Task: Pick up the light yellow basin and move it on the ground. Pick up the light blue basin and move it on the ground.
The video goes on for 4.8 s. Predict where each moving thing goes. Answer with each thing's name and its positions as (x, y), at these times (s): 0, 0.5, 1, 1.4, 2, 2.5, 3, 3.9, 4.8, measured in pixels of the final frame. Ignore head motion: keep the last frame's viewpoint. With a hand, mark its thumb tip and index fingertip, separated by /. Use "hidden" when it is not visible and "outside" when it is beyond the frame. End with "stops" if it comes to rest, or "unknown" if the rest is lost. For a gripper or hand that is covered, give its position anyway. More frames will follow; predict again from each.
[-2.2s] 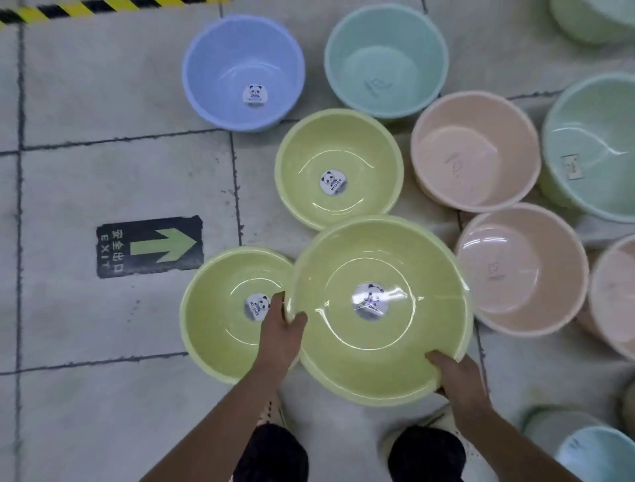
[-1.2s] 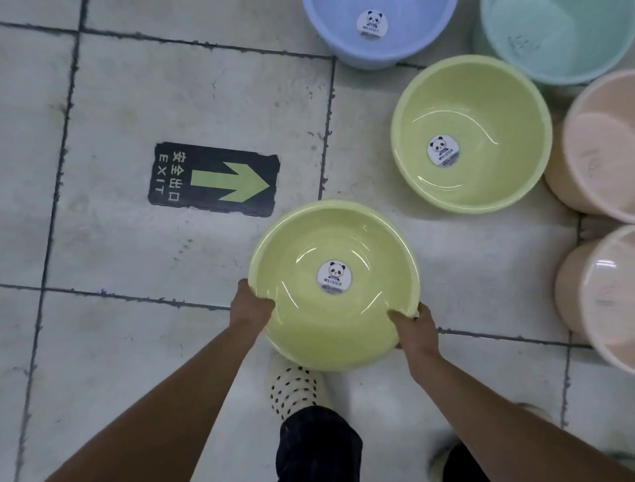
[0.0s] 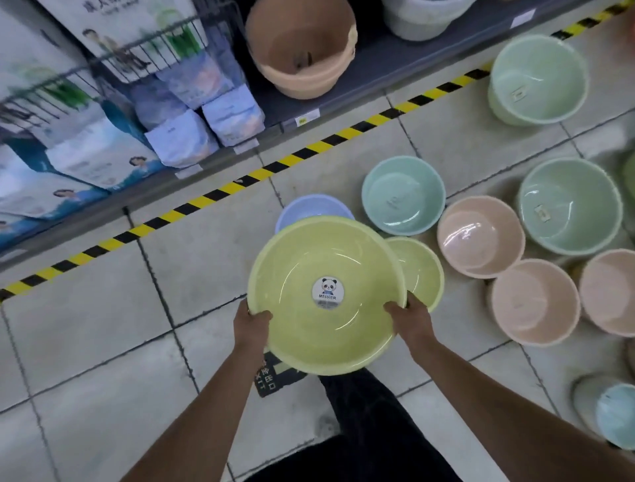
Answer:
light yellow panda basin: (326, 295) (321, 242) (317, 241) (317, 241) (396, 278) (389, 285) (436, 341) (473, 411) (465, 410)
left hand: (268, 317)/(261, 303) (277, 235)/(274, 226) (283, 230)/(282, 220) (286, 226)/(285, 216) (370, 251)/(379, 239) (368, 260)/(378, 249) (437, 306)/(452, 300) (491, 375)/(494, 372) (379, 181)/(367, 165)
right hand: (390, 306)/(387, 300) (356, 258)/(358, 254) (339, 262)/(346, 260) (340, 271)/(349, 262) (411, 314)/(422, 310) (405, 318)/(417, 318) (446, 382)/(451, 386) (460, 437)/(456, 446) (418, 229)/(423, 236)

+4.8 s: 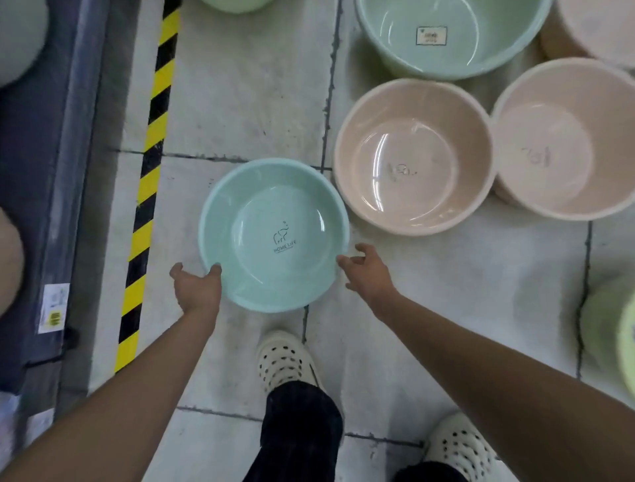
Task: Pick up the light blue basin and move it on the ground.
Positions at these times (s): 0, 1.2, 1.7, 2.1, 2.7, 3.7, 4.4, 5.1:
light blue elephant basin: (274, 235) (427, 150) (401, 175) (477, 151) outside (579, 140) outside outside
left hand: (220, 264)/(183, 266) (350, 140)/(350, 124) (340, 166)/(335, 145) (412, 83)/(405, 82) (611, 21)/(596, 25) (548, 68)/(534, 75) outside outside
right hand: (338, 256)/(355, 246) (490, 199)/(495, 188) (456, 219)/(467, 217) (555, 227)/(570, 225) outside outside outside outside

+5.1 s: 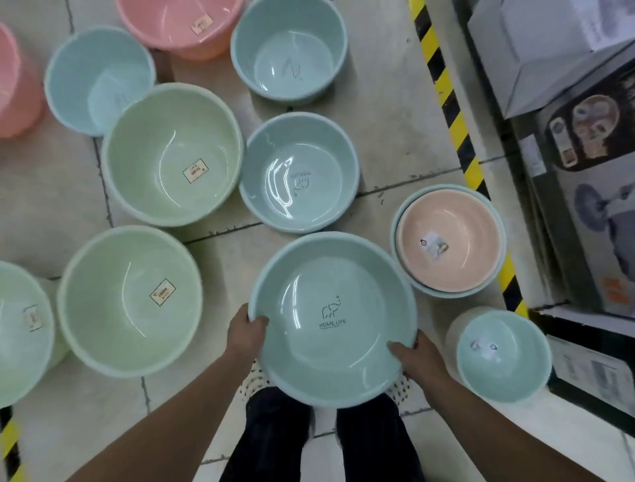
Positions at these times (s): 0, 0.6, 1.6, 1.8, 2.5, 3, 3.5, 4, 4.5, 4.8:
light blue elephant basin: (332, 319) (329, 307) (277, 143) (292, 145) (312, 168) (318, 177) (294, 82) (272, 1) (298, 44) (293, 42)
left hand: (266, 322)/(267, 309) (273, 308)/(272, 294) (193, 160)/(189, 153) (221, 158)/(215, 154) (252, 171)/(248, 161) (266, 178)/(262, 172) (226, 87)/(226, 89) (212, 23)/(213, 19) (244, 57)/(242, 49) (242, 62)/(244, 55)
right hand: (387, 345)/(395, 330) (374, 335)/(382, 320) (360, 150)/(359, 143) (357, 149)/(363, 146) (366, 177)/(374, 175) (366, 186)/(375, 180) (362, 81)/(363, 73) (330, 6)/outside (344, 52)/(350, 47) (340, 42)/(343, 35)

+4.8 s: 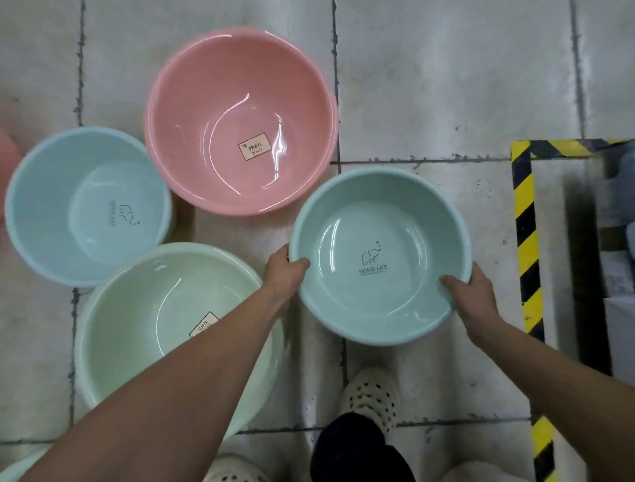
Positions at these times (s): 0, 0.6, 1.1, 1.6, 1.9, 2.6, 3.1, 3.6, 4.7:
light blue elephant basin: (380, 255) (146, 231) outside (24, 194) (50, 221) (1, 201) outside (393, 425) (476, 404)
left hand: (306, 264)/(310, 250) (0, 316)/(2, 305) outside outside (3, 283)/(6, 278) outside outside (158, 442)/(180, 380) (412, 388)/(402, 363)
right hand: (443, 279)/(447, 262) (344, 231)/(326, 174) (26, 137)/(18, 99) (102, 143)/(102, 131) (123, 180)/(131, 169) (91, 155)/(99, 147) outside outside/(571, 473) (517, 455)/(529, 442)

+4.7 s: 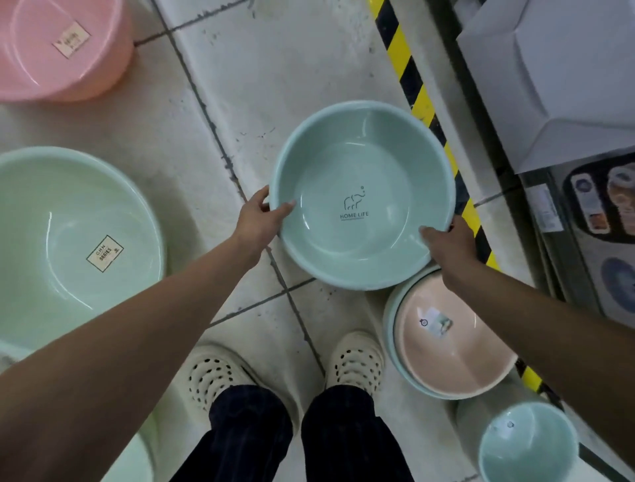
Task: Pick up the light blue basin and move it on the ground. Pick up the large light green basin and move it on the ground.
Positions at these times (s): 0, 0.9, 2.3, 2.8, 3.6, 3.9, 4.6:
light blue elephant basin: (362, 195) (406, 191) stops
large light green basin: (69, 253) (64, 251) outside outside outside outside outside
left hand: (292, 202)/(283, 189) (38, 331)/(25, 338) outside outside outside outside outside
right hand: (419, 227)/(432, 216) (128, 231)/(150, 209) (21, 442)/(36, 421) outside outside outside outside

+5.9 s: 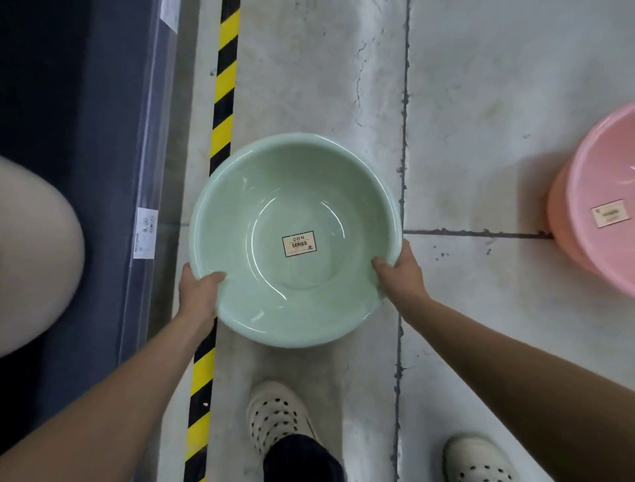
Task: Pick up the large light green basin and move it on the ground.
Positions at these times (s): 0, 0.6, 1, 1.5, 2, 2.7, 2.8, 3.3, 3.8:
large light green basin: (296, 240) (525, 169) outside outside outside outside outside outside outside
left hand: (226, 276)/(211, 258) (416, 181)/(415, 165) outside outside outside outside outside outside outside
right hand: (378, 259)/(387, 239) (634, 207)/(634, 197) outside outside outside outside outside outside outside

